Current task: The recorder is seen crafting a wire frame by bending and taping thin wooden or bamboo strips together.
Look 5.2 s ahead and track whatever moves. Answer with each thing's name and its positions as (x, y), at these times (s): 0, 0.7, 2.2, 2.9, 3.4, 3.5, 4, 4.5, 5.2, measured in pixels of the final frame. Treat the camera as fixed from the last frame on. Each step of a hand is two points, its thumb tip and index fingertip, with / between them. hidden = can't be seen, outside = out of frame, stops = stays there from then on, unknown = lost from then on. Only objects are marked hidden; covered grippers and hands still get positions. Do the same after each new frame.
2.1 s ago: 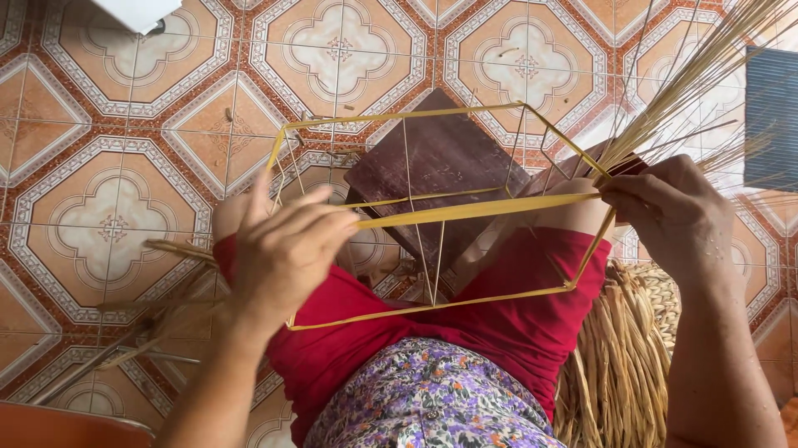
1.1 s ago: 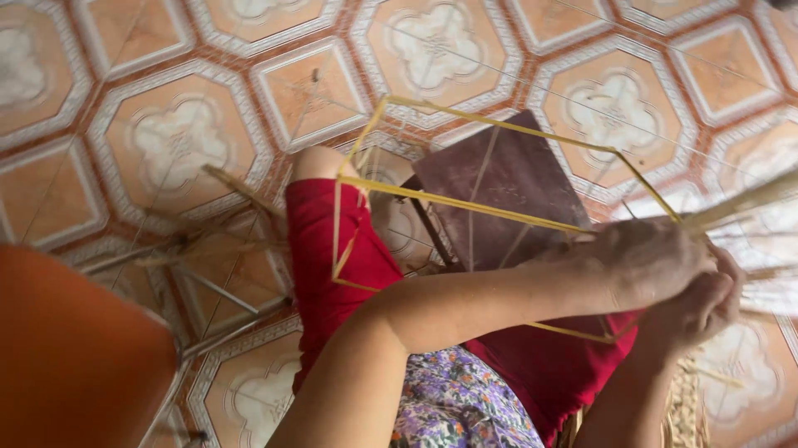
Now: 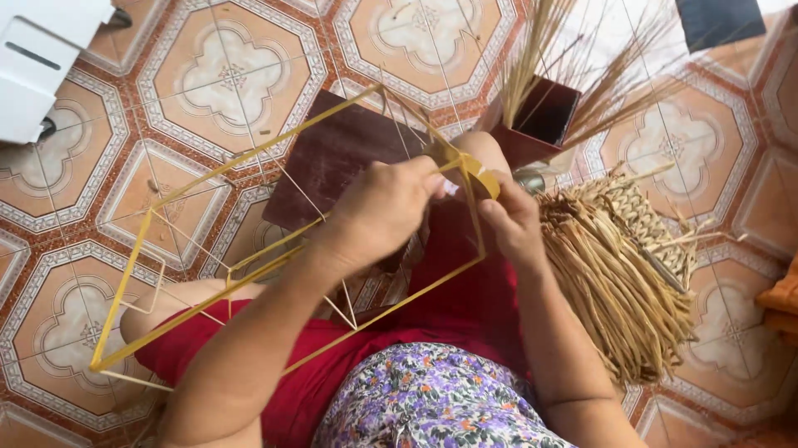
box-shaped wire frame with yellow tape: (293, 243) (418, 267) (348, 235) (318, 246) (321, 270) (321, 270) (318, 271) (292, 243) (336, 411)
roll of yellow tape: (474, 177) (568, 178) (562, 143) (583, 140) (590, 50) (517, 19) (144, 158) outside (161, 423)
large dark metal scissors: hidden hidden (736, 276) (560, 242) (550, 205) (576, 180) (517, 107) (324, 301) (378, 372)
left hand: (436, 176)/(431, 182) (536, 173)/(540, 170) (520, 172)/(531, 160) (524, 167)/(544, 151) (546, 99)/(554, 79) (518, 38)/(512, 27) (208, 214)/(175, 189) (80, 376)/(17, 367) outside
right hand: (492, 199)/(478, 177) (672, 215)/(670, 188) (724, 304)/(725, 287) (556, 270)/(550, 219) (536, 231)/(535, 194) (543, 212)/(553, 175) (488, 149)/(499, 116) (383, 286)/(362, 291) (405, 386)/(394, 365)

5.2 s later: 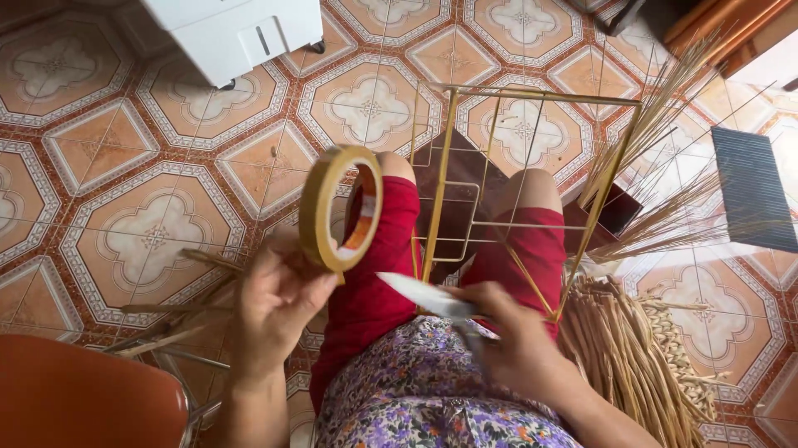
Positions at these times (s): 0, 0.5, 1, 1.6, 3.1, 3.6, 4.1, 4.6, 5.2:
box-shaped wire frame with yellow tape: (511, 199) (511, 199) (511, 199) (514, 206) (501, 201) (488, 191) (485, 188) (486, 192) (483, 210)
roll of yellow tape: (342, 208) (546, 303) (547, 274) (685, 315) (634, 266) (642, 277) (670, 267) (673, 268) (795, 88)
large dark metal scissors: (449, 305) (678, 326) (676, 297) (756, 319) (734, 274) (749, 291) (581, 354) (585, 320) (670, 279)
left hand: (331, 279)/(322, 248) (475, 306)/(485, 286) (448, 239)/(468, 230) (461, 247)/(462, 234) (611, 246)/(599, 227) (591, 258)/(612, 250) (609, 254)/(637, 259) (629, 254)/(639, 262) (773, 118)/(772, 104)
right hand: (467, 327)/(466, 302) (625, 348)/(609, 291) (621, 316)/(617, 269) (734, 319)/(703, 292) (674, 275)/(692, 244) (684, 287)/(714, 261) (577, 394)/(553, 326) (588, 346)/(548, 288) (599, 276)/(611, 254)

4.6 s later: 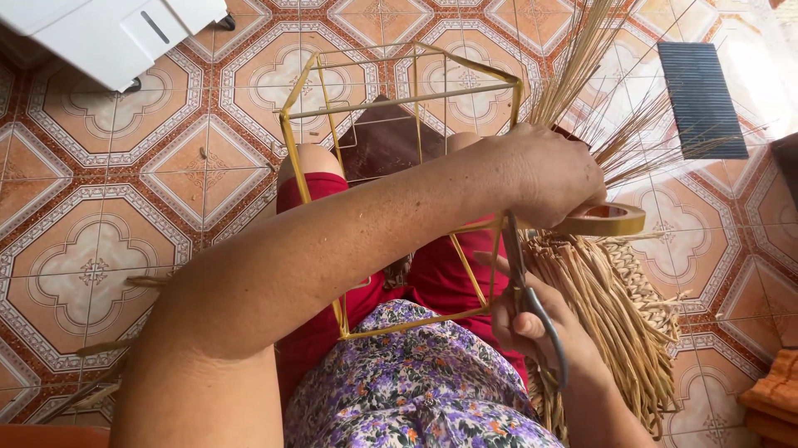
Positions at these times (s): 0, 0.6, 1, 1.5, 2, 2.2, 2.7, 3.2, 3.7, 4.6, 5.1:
box-shaped wire frame with yellow tape: (401, 174) (404, 193) (393, 190) (380, 143) (342, 137) (342, 137) (341, 142) (359, 142) (369, 146) (360, 142) (359, 142)
roll of yellow tape: (598, 219) (677, 8) (120, 18) (231, 157) (437, 299) (417, 249) (381, 225) (409, 214) (515, 186) (484, 191) (499, 192)
large dark metal scissors: (524, 289) (597, 232) (537, 229) (483, 233) (509, 245) (517, 211) (461, 186) (490, 161) (583, 154) (546, 152) (574, 153)
left hand: (555, 212)/(567, 219) (661, 46)/(658, 31) (205, 74)/(160, 27) (277, 198)/(259, 170) (400, 366)/(408, 344) (323, 266)/(325, 246) (303, 227)/(286, 209) (329, 225)/(322, 214) (321, 223)/(305, 181) (418, 214)/(424, 204) (464, 162)/(448, 154)
right hand: (524, 319)/(488, 259) (530, 241)/(539, 215) (482, 216)/(498, 193) (455, 234)/(461, 222) (467, 291)/(465, 219) (483, 260)/(467, 196) (421, 231)/(419, 184) (459, 206)/(457, 161) (537, 186)/(545, 146) (508, 183)/(513, 147) (523, 185)/(541, 146)

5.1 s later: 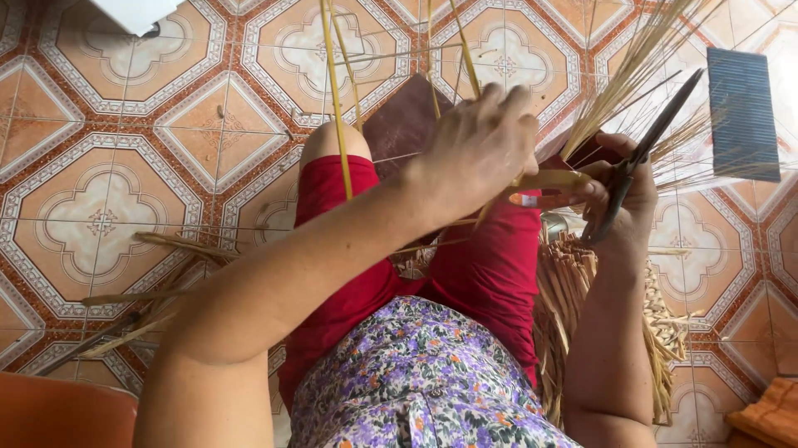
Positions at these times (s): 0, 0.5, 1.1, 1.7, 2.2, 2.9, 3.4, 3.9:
box-shaped wire frame with yellow tape: (409, 118) (410, 114) (414, 106) (415, 107) (409, 108) (402, 113) (483, 66) (474, 91)
roll of yellow tape: (549, 188) (547, 171) (585, 172) (584, 161) (600, 135) outside outside (362, 139)
large dark metal scissors: (638, 156) (640, 226) (531, 260) (535, 230) (530, 209) (546, 189) (513, 217) (653, 201)
left hand: (518, 152)/(503, 141) (513, 188)/(534, 166) (536, 181)/(553, 166) (531, 170)/(543, 163) (543, 161)/(559, 147) outside outside (382, 184)/(380, 173)
right hand: (578, 184)/(601, 144) (589, 248)/(622, 217) (532, 288)/(507, 237) (541, 247)/(514, 211) (538, 231)/(509, 205) (505, 193)/(514, 177) (495, 219)/(506, 211) (584, 203)/(597, 192)

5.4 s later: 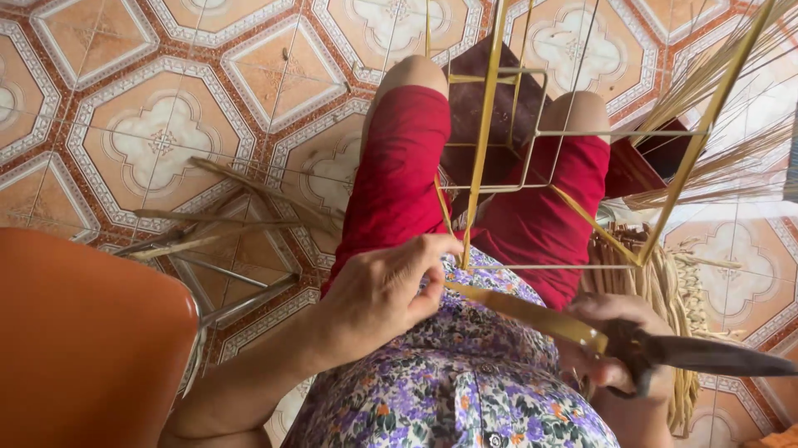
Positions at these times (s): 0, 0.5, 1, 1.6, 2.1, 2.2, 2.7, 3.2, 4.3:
box-shaped wire frame with yellow tape: (567, 131) (578, 128) (563, 110) (574, 115) (591, 109) (586, 110) (572, 112) (562, 107) (572, 105)
roll of yellow tape: (549, 326) (568, 300) (567, 280) (665, 283) (639, 245) (645, 246) (643, 246) (694, 272) (726, 278)
large dark metal scissors: (661, 351) (679, 316) (678, 288) (780, 328) (753, 278) (762, 278) (752, 273) (764, 282) (604, 343)
left hand: (444, 289)/(458, 256) (464, 257)/(458, 238) (460, 235)/(447, 223) (451, 228)/(441, 218) (512, 261)/(534, 242) (526, 255)/(556, 234) (591, 269)/(618, 243) (697, 255)/(693, 228) (662, 277)/(702, 272)
right hand: (609, 378)/(597, 311) (619, 339)/(616, 287) (625, 321)/(622, 259) (699, 326)/(739, 273) (678, 276)/(713, 245) (679, 273)/(716, 243) (677, 269)/(710, 236) (677, 281)/(724, 246) (581, 375)/(566, 339)

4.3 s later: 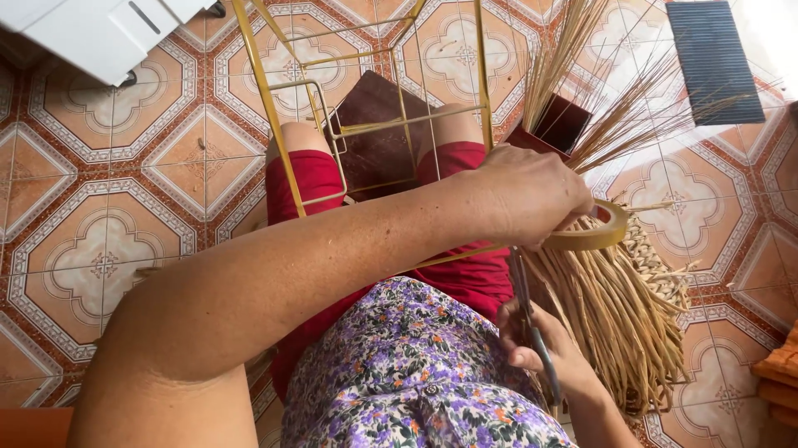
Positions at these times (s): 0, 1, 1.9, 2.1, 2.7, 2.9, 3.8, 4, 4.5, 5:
box-shaped wire frame with yellow tape: (380, 131) (384, 143) (341, 177) (341, 177) (340, 166) (352, 167) (333, 165) (368, 153) stops
roll of yellow tape: (583, 225) (505, 11) (428, 294) (470, 315) (450, 253) (454, 250) (492, 199) (497, 194) (557, 199) (552, 194)
large dark metal scissors: (529, 317) (572, 283) (580, 288) (559, 273) (549, 245) (554, 240) (576, 191) (577, 182) (614, 198) (561, 318)
left hand: (534, 244)/(566, 227) (513, 13)/outside (376, 356)/(375, 320) (392, 369)/(405, 335) (315, 244)/(316, 225) (345, 247)/(341, 238) (376, 256)/(378, 218) (411, 232)/(439, 196) (508, 211)/(508, 190) (508, 199)/(514, 177)
right hand: (512, 357)/(503, 324) (516, 261)/(533, 248) (514, 307)/(541, 242) (517, 327)/(518, 237) (511, 283)/(505, 219) (528, 283)/(514, 213) (521, 210)/(540, 170) (524, 205)/(543, 160) (550, 216)/(578, 169) (532, 351)/(530, 280)

